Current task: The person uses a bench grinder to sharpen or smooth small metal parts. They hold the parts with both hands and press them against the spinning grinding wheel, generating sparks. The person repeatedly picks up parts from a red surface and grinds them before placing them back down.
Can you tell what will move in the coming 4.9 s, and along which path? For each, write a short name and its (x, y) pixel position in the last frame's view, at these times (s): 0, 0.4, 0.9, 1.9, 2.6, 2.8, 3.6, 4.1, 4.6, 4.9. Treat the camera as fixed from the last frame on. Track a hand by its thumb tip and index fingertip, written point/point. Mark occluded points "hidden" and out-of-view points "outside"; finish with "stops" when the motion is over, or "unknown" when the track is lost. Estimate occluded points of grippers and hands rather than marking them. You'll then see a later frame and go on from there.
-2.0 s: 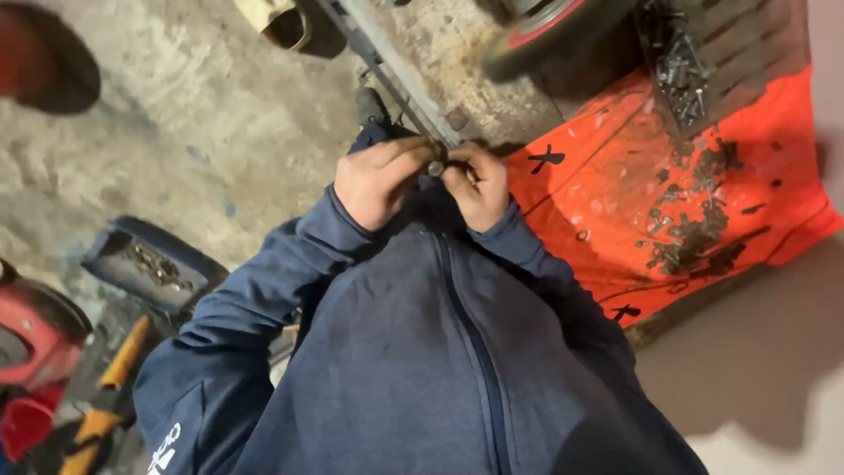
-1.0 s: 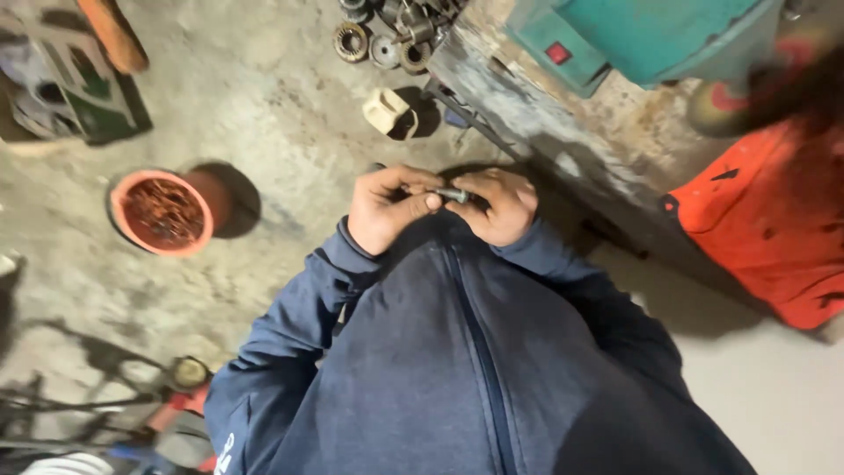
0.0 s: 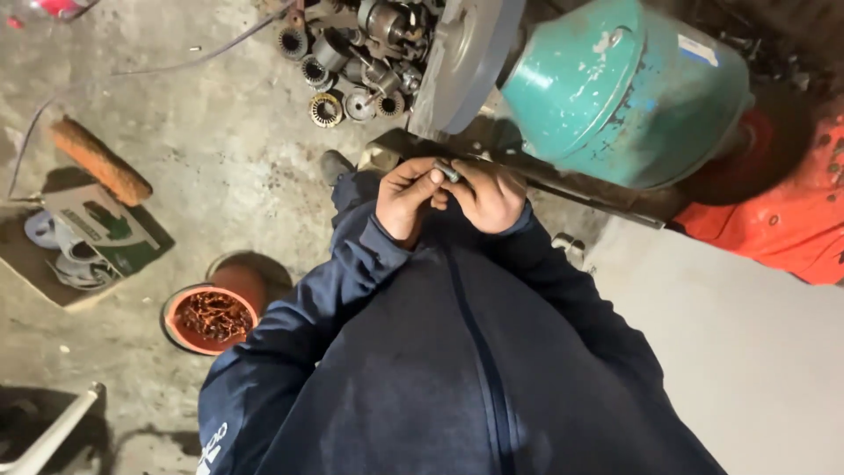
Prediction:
right hand: (451, 174)/(460, 161) (454, 169)/(465, 156) (452, 164)/(461, 149) (454, 164)/(453, 155) (458, 162)/(444, 185) (459, 158)/(444, 186) (456, 152)/(459, 189) (462, 167)/(444, 181) (444, 178)/(451, 166) (444, 175)/(450, 163)

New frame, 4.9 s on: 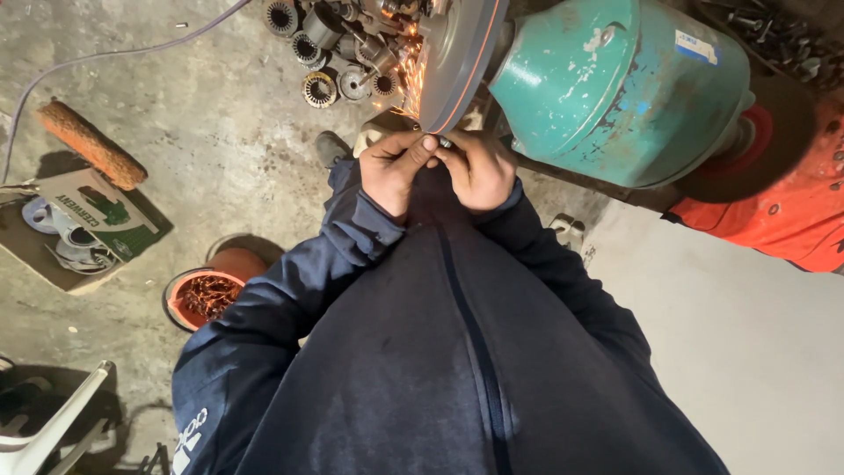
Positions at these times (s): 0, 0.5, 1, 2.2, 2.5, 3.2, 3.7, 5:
short thick steel bolt: (442, 141) (441, 140) (444, 139) (546, 200) hidden hidden hidden hidden
left hand: (429, 143)/(434, 139) (430, 142)/(433, 138) (431, 141)/(432, 144) (513, 190)/(522, 176) (479, 195)/(483, 184) (520, 169)/(514, 162) (472, 161)/(458, 170) (649, 258)/(634, 266)
right hand: (443, 144)/(448, 130) (443, 147)/(441, 137) (463, 132)/(444, 139) (541, 217)/(559, 193) (585, 282)/(588, 273) (629, 416)/(626, 409) (585, 309)/(586, 307) (819, 186)/(833, 182)

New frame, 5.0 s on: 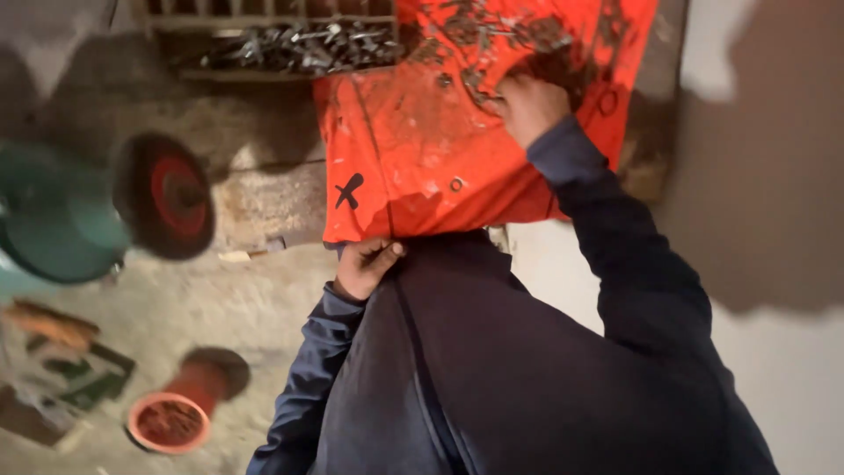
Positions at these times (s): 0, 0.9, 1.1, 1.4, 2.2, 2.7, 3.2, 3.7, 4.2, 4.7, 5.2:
coarse-threaded silver hex bolt: hidden (276, 271) (274, 274) (257, 266) (231, 249) (238, 246) (236, 247) (228, 255) (221, 257) (239, 251) (221, 261)
left hand: (398, 252)/(398, 261) (263, 287)/(267, 283) (254, 290)/(251, 287) (230, 289)/(227, 284) (199, 273)/(213, 271) (199, 276)/(209, 274) (196, 278)/(209, 276) (192, 280)/(204, 273) (190, 280)/(200, 273) (205, 272)/(218, 272) (200, 276)/(214, 270)
right hand: (487, 105)/(496, 93) (291, 266)/(286, 259) (288, 251)/(288, 253) (280, 236)/(286, 261) (266, 225)/(271, 242) (268, 221)/(277, 242) (267, 221)/(278, 241) (258, 229)/(267, 246) (256, 234)/(256, 240) (265, 228)/(266, 233) (244, 241)/(246, 247)

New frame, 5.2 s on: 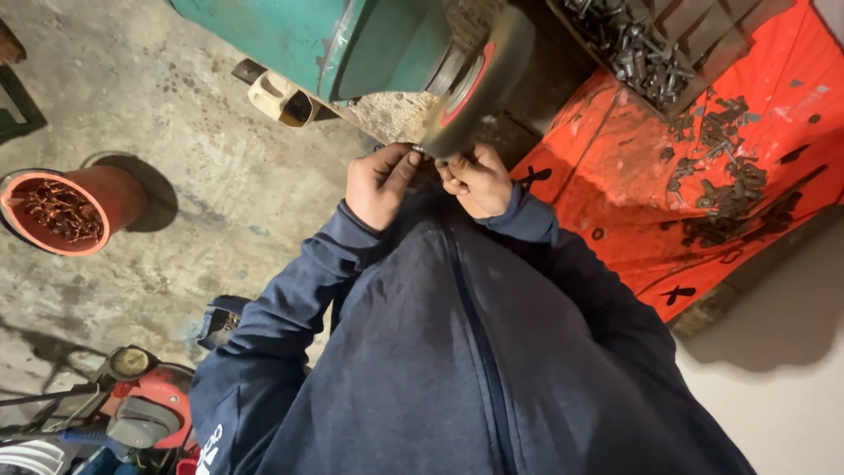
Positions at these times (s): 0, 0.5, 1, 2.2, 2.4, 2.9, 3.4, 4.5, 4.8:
coarse-threaded silver hex bolt: (427, 154) (427, 150) (426, 150) (433, 154) (431, 154) (448, 158) (432, 154) (447, 152) (454, 154)
left hand: (416, 156)/(423, 160) (421, 157)/(423, 159) (420, 156)/(422, 158) (422, 158)/(423, 154) (420, 158)/(424, 153) (429, 158)/(426, 164) (427, 158)/(429, 167) (429, 153)/(423, 160) (434, 155)/(428, 160)
right hand: (455, 154)/(443, 158) (454, 158)/(439, 157) (454, 148)/(443, 170) (460, 157)/(448, 160) (460, 152)/(443, 159) (464, 152)/(455, 158) (461, 151)/(451, 155) (462, 150)/(451, 165) (473, 155)/(465, 168)

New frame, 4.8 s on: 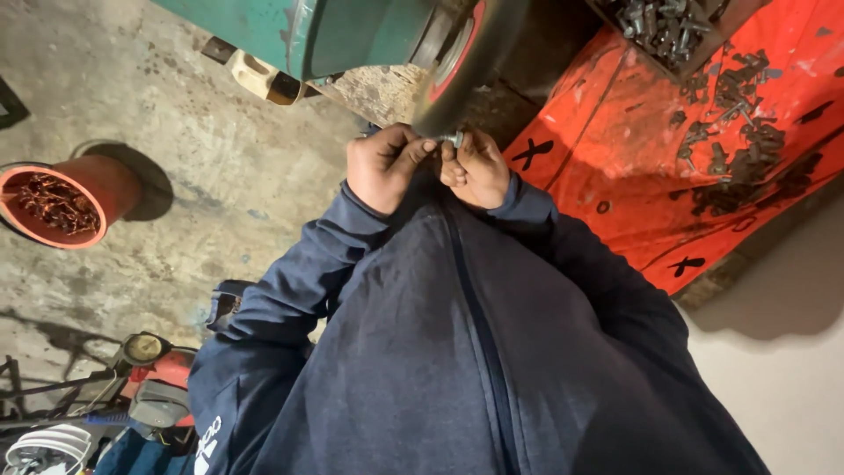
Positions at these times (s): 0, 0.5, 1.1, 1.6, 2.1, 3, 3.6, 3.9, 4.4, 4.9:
coarse-threaded silver hex bolt: (447, 139) (447, 141) (428, 143) (437, 144) (439, 144) (437, 149) (451, 156) (554, 134) hidden hidden
left hand: (425, 140)/(420, 147) (429, 144)/(425, 145) (417, 153)/(426, 142) (425, 147)/(434, 136) (426, 147)/(437, 143) (417, 150)/(426, 148) (454, 163)/(458, 168) (554, 146)/(550, 148) (588, 18)/outside (576, 139)/(577, 133)
right hand: (468, 139)/(460, 152) (466, 145)/(449, 142) (444, 155)/(432, 147) (429, 154)/(439, 129) (441, 155)/(433, 149) (440, 166)/(457, 145) (466, 153)/(456, 186) (615, 166)/(612, 174) (711, 168)/(720, 157) (662, 149)/(668, 147)

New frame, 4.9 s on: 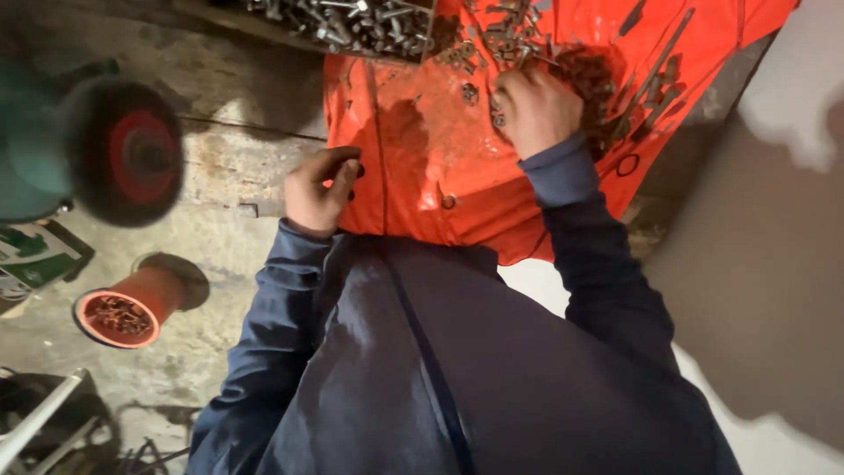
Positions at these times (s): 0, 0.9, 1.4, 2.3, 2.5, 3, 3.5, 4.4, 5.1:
left hand: (352, 161)/(355, 152) (254, 235)/(253, 226) (240, 233)/(240, 223) (242, 224)/(248, 221) (239, 231)/(250, 228) (238, 236)/(244, 228) (234, 236)/(234, 231) (234, 245)/(243, 236) (235, 235)/(238, 229)
right hand: (497, 91)/(501, 85) (288, 215)/(286, 207) (296, 195)/(293, 205) (288, 198)/(289, 213) (283, 205)/(285, 220) (296, 201)/(306, 209) (296, 199)/(292, 207) (287, 209)/(297, 217) (296, 200)/(293, 215)

